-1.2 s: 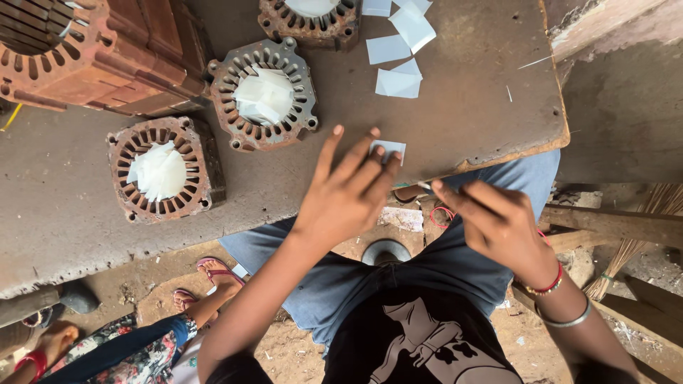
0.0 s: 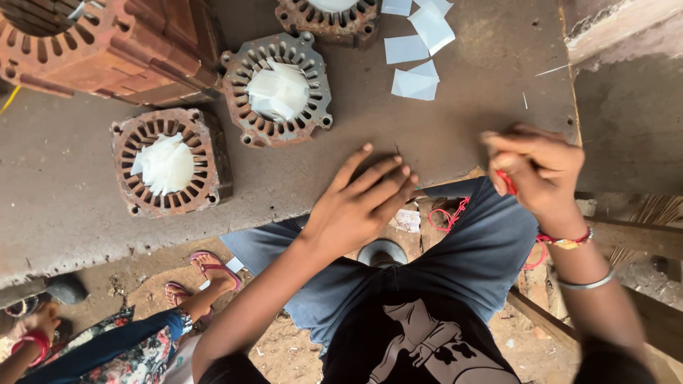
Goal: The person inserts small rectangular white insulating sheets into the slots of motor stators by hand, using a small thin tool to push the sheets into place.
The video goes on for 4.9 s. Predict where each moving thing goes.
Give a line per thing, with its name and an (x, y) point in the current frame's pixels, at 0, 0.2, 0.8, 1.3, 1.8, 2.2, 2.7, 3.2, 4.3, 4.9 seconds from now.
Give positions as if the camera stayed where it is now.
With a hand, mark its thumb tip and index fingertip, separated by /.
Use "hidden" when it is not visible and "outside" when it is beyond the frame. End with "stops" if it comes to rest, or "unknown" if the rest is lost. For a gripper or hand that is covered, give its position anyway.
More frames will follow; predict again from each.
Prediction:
thin red-handled metal tool: (503, 176) (501, 169) (502, 173) (500, 170) (443, 152) (439, 144) (431, 176) (448, 198) (421, 179) (510, 173)
small white insulating sheet: (423, 75) (423, 75) (423, 75) (423, 76) (408, 143) (412, 143) (405, 148) (404, 153) (394, 152) hidden
left hand: (399, 201)/(415, 175) (364, 164)/(375, 147) (270, 101)/(287, 52) (428, 140)/(423, 90) (415, 191)/(421, 155) (408, 187)/(417, 155) (420, 171)/(418, 145) (395, 182)/(407, 153) (405, 193)/(405, 155) (273, 101)/(290, 73)
right hand: (495, 151)/(484, 135) (501, 158)/(493, 138) (503, 160)/(494, 142) (501, 160)/(493, 141) (472, 178)/(449, 150) (473, 184)/(444, 141) (470, 197)/(436, 173) (483, 213)/(456, 197) (467, 199)/(431, 178) (519, 163)/(519, 139)

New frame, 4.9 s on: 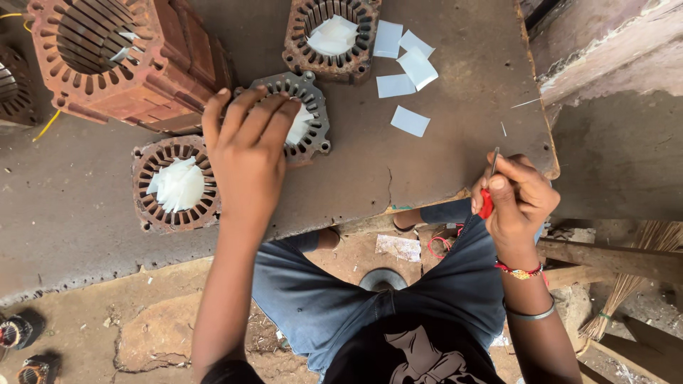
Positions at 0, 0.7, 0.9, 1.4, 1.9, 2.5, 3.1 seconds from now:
thin red-handled metal tool: (489, 188) (487, 186) (487, 184) (429, 168) (420, 169) (426, 249) (415, 170)
small white insulating sheet: (410, 121) (410, 121) (410, 117) (395, 175) (398, 170) (394, 174) (388, 174)
left hand: (275, 125)/(290, 101) (378, 167)/(404, 135) (421, 151)/(422, 114) (407, 211)/(410, 179) (403, 199)/(408, 170) (375, 193)/(386, 183) (391, 202)/(405, 176)
right hand: (495, 178)/(494, 157) (492, 177)/(493, 157) (491, 172)/(489, 155) (467, 196)/(437, 165) (457, 205)/(426, 168) (456, 269)/(426, 250) (449, 194)/(422, 169)

